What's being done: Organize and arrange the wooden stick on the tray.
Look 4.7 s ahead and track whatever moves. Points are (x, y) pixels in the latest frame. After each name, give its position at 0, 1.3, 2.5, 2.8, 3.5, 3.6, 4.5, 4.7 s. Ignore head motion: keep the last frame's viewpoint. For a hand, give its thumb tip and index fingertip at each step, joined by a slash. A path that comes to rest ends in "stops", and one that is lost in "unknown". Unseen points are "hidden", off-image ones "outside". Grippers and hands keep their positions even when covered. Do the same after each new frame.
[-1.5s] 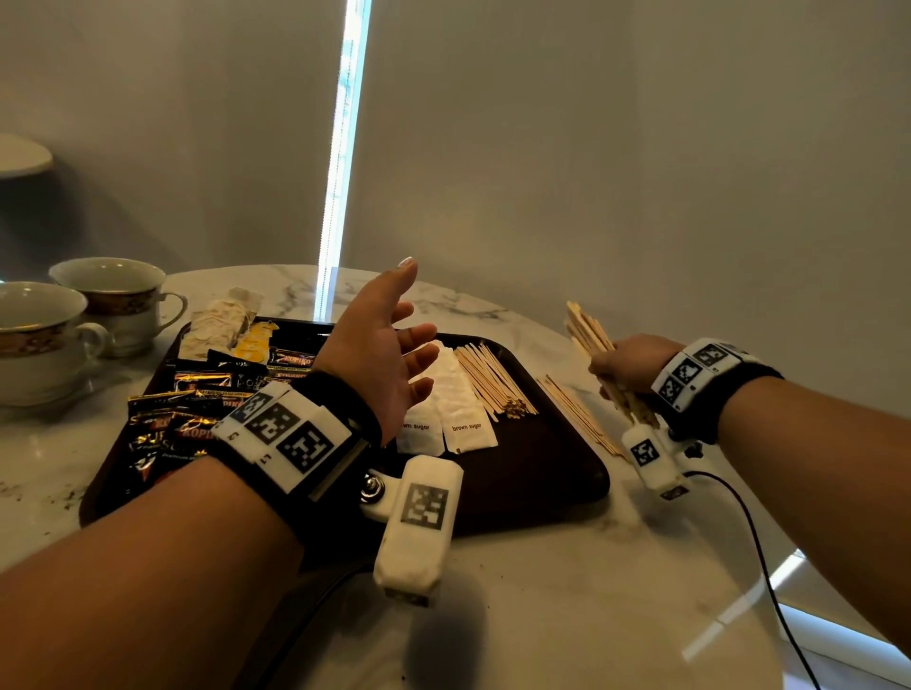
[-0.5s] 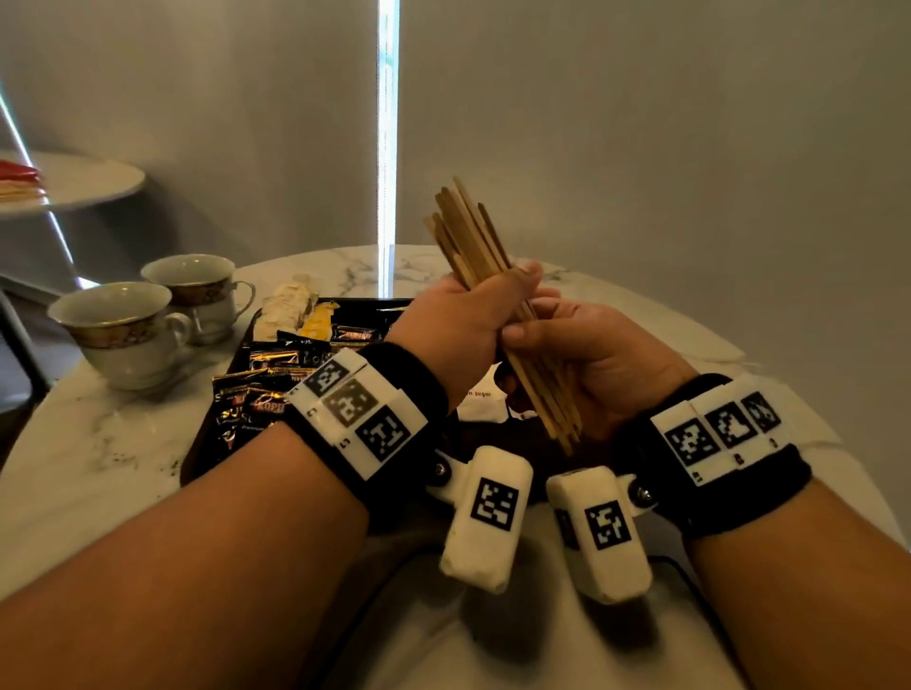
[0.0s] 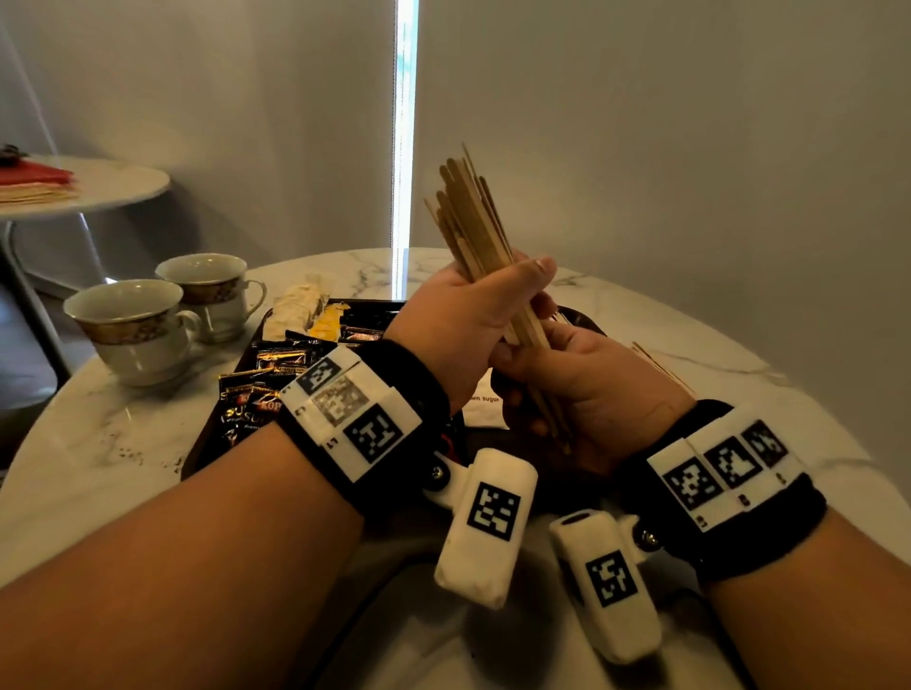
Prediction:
thick bundle of wooden stirrers: (507, 296) (450, 240) (567, 345) (572, 338) (545, 387) (541, 400) (465, 233) (507, 258)
left hand: (544, 263)/(540, 287) (499, 212)/(498, 241) (601, 396)/(583, 380) (590, 366)/(586, 365) (600, 399)/(591, 394) (602, 404)/(595, 399) (509, 182)/(499, 197) (555, 224)/(532, 238)
right hand: (495, 354)/(485, 348) (618, 251)/(492, 322) (554, 293)/(547, 318) (544, 285)/(544, 324) (693, 202)/(561, 267) (639, 232)/(533, 302) (594, 247)/(497, 341) (633, 232)/(486, 314)

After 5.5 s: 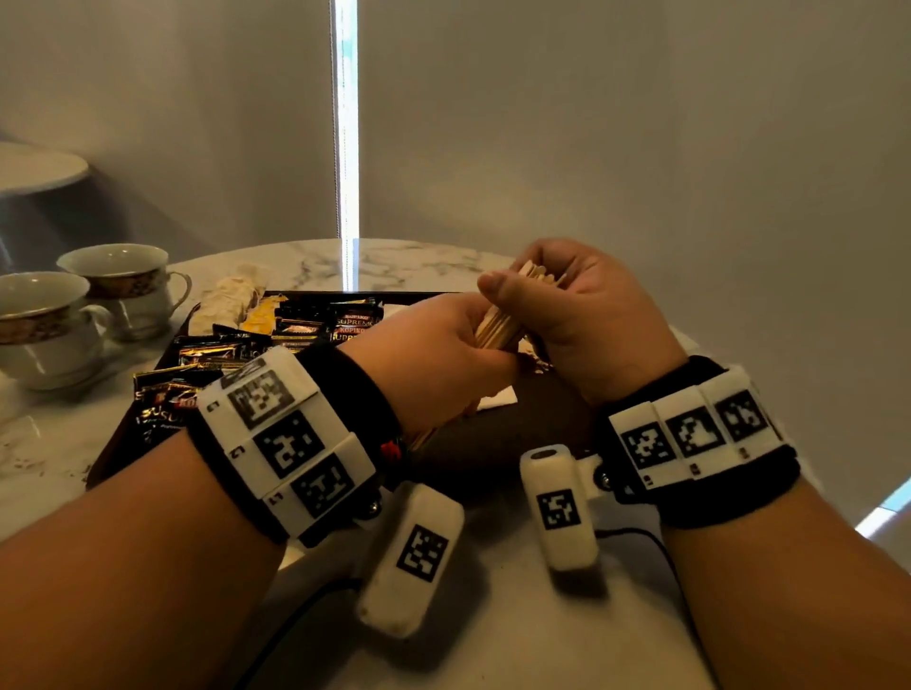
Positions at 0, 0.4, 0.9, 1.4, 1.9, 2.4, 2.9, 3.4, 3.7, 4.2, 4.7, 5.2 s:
thick bundle of wooden stirrers: (473, 356) (474, 355) (467, 373) (461, 375) (420, 248) (432, 258) (457, 381) (453, 378) (412, 239) (422, 254) (450, 289) (427, 318)
left hand: (534, 354)/(527, 342) (532, 354)/(523, 358) (538, 378)/(516, 366) (536, 374)/(513, 367) (473, 211)/(455, 237) (484, 227)/(469, 258) (527, 384)/(504, 379) (522, 387)/(504, 377) (468, 198)/(457, 238) (468, 204)/(466, 255) (496, 234)/(498, 271) (406, 168)/(423, 207)
right hand: (480, 271)/(506, 290) (477, 281)/(503, 290) (621, 193)/(484, 203) (592, 185)/(448, 240) (543, 231)/(416, 304) (538, 228)/(435, 309) (577, 236)/(445, 250) (563, 218)/(447, 243) (533, 232)/(434, 330) (469, 300)/(421, 315) (435, 377)/(424, 352) (407, 393)/(404, 372)

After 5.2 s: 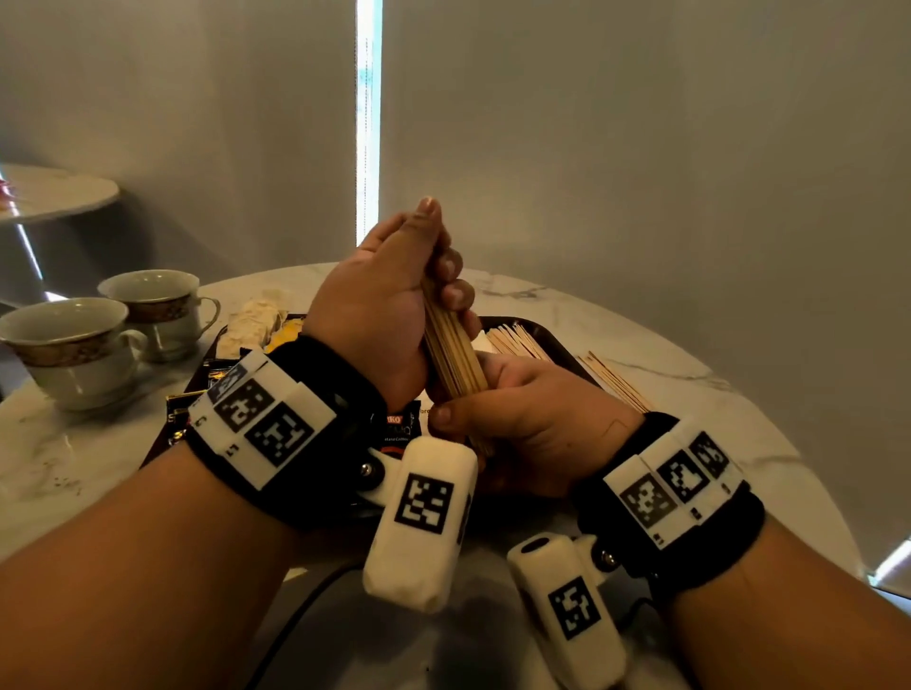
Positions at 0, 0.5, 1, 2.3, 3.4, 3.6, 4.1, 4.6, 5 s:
thick bundle of wooden stirrers: (451, 349) (466, 374) (525, 326) (530, 358) hidden hidden hidden hidden hidden
thin bundle of wooden stirrers: (622, 388) (622, 388) (622, 388) (622, 388) (622, 388) (622, 388) (609, 385) (628, 391) (601, 316)
left hand: (433, 207)/(449, 243) (424, 242)/(439, 273) (386, 226)/(405, 258) (392, 237)/(422, 271) (385, 231)/(420, 267) (388, 234)/(422, 268) (391, 237)/(424, 271) (388, 234)/(425, 270) (433, 265)/(446, 281)
right hand: (431, 421)/(429, 401) (434, 377)/(421, 365) (500, 339)/(497, 341) (514, 343)/(539, 352) (552, 317)/(566, 324) (593, 353)/(623, 350) (623, 391)/(644, 389) (644, 397)/(657, 408) (602, 320)/(590, 323)

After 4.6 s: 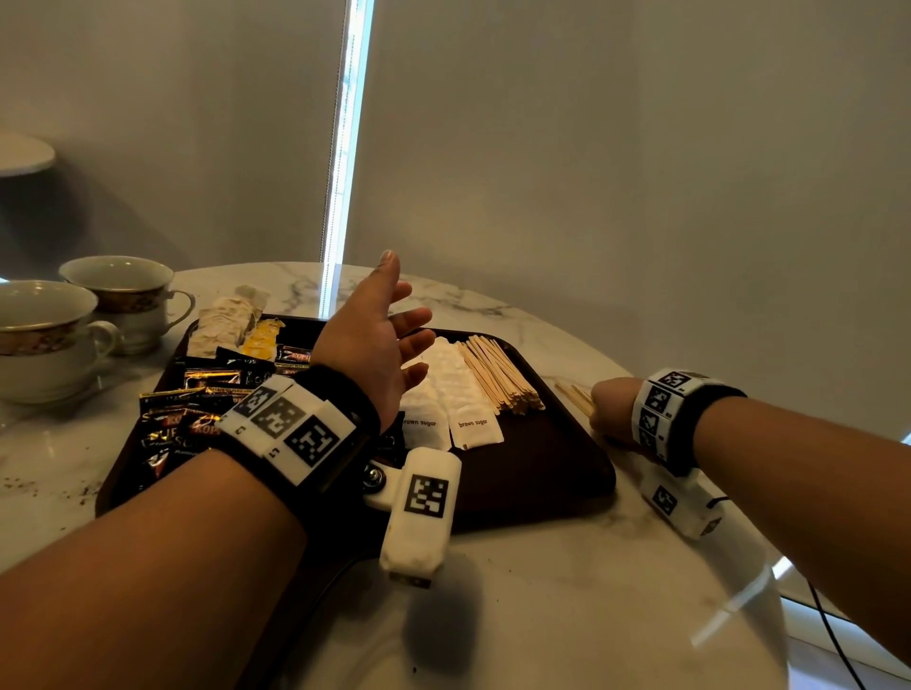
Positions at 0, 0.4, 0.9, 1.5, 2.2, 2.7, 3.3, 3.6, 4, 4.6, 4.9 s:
thin bundle of wooden stirrers: (591, 411) (585, 344) (505, 373) (493, 349) (497, 391) (507, 393) (488, 358) (488, 356) (494, 356) (479, 325) (471, 328)
left hand: (391, 251)/(418, 286) (430, 284)/(438, 299) (465, 320)/(491, 334) (442, 283)/(470, 306) (451, 315)/(478, 288) (458, 307)/(483, 297) (436, 277)/(456, 278) (443, 275)/(461, 286) (449, 270)/(473, 295) (454, 272)/(473, 294) (435, 259)/(457, 288)
right hand: (600, 416)/(610, 427) (574, 346)/(563, 348) (477, 365)/(459, 352) (465, 347)/(446, 360) (460, 350)/(443, 359) (468, 340)/(453, 353) (466, 349)/(447, 360) (465, 345)/(438, 355) (473, 347)/(452, 362) (507, 318)/(446, 338) (458, 359)/(437, 363)

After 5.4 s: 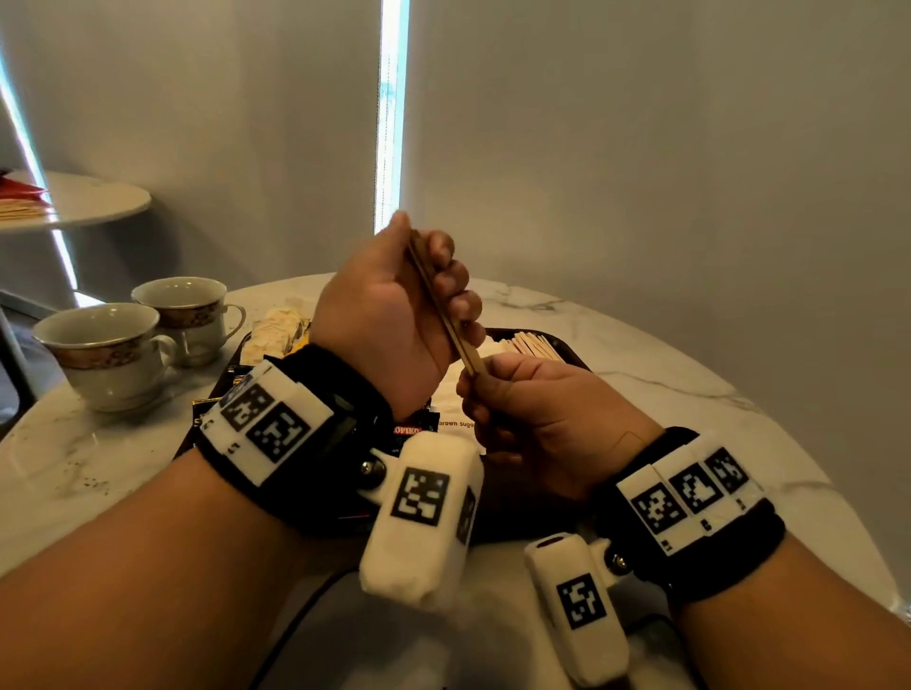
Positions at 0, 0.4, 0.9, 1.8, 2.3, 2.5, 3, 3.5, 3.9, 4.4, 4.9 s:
thin bundle of wooden stirrers: (455, 330) (462, 334) (453, 330) (453, 330) (448, 332) (445, 344) (445, 358) (611, 346) (597, 367) (579, 367) (576, 369)
left hand: (401, 216)/(444, 263) (432, 230)/(458, 279) (411, 213)/(442, 289) (395, 211)/(430, 287) (391, 219)/(419, 245) (394, 227)/(405, 258) (400, 244)/(405, 258) (366, 230)/(428, 260) (370, 238)/(438, 266) (378, 243)/(445, 279) (381, 243)/(448, 284)
right hand: (472, 380)/(457, 397) (470, 378)/(455, 384) (470, 378)/(460, 396) (478, 375)/(468, 396) (472, 373)/(468, 395) (465, 377)/(457, 405) (467, 381)/(432, 382) (612, 357)/(599, 367) (608, 370)/(592, 382) (601, 400)/(611, 391) (611, 405)/(603, 387)

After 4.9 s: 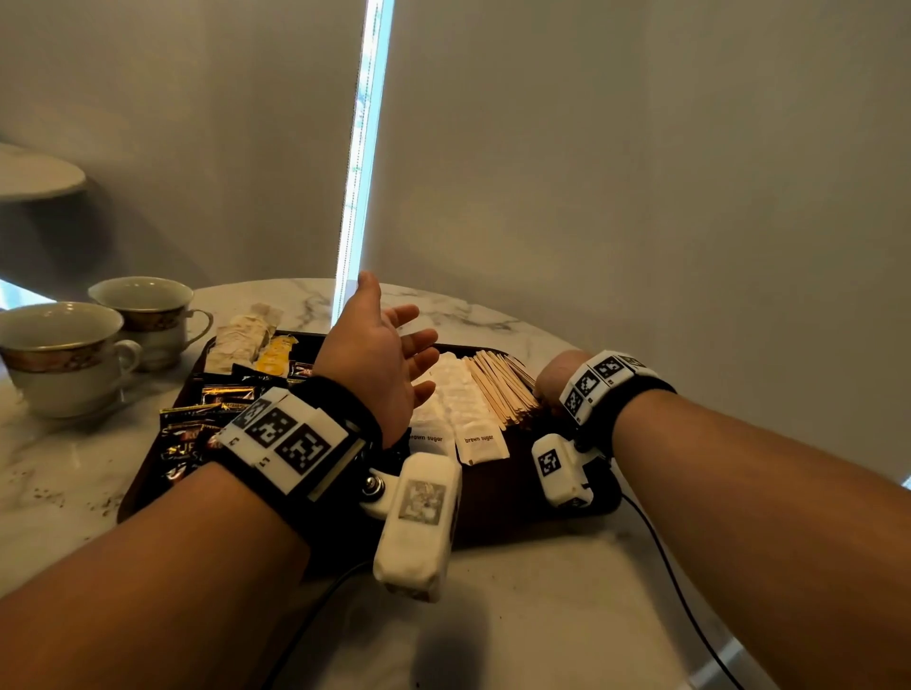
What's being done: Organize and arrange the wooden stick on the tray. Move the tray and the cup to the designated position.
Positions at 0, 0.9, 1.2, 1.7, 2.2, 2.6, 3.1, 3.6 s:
thin bundle of wooden stirrers: (532, 388) (511, 386) hidden hidden hidden hidden hidden hidden
dark brown tray with sachets: (372, 437) (372, 437) (372, 437) (372, 437) (372, 437) (374, 435) (450, 407) (410, 369)
left hand: (369, 267)/(426, 307) (364, 268)/(423, 308) (389, 282)/(434, 321) (443, 324)/(466, 361) (496, 374)/(504, 406) (545, 458)/(551, 497) (497, 417)/(504, 444) (418, 364)/(422, 384)
right hand: (562, 423)/(555, 406) (506, 397)/(512, 387) (509, 374)/(520, 368) (507, 402)/(504, 390) (576, 421)/(585, 424) (580, 443)/(586, 446) (621, 451)/(630, 461) (568, 421)/(561, 423)

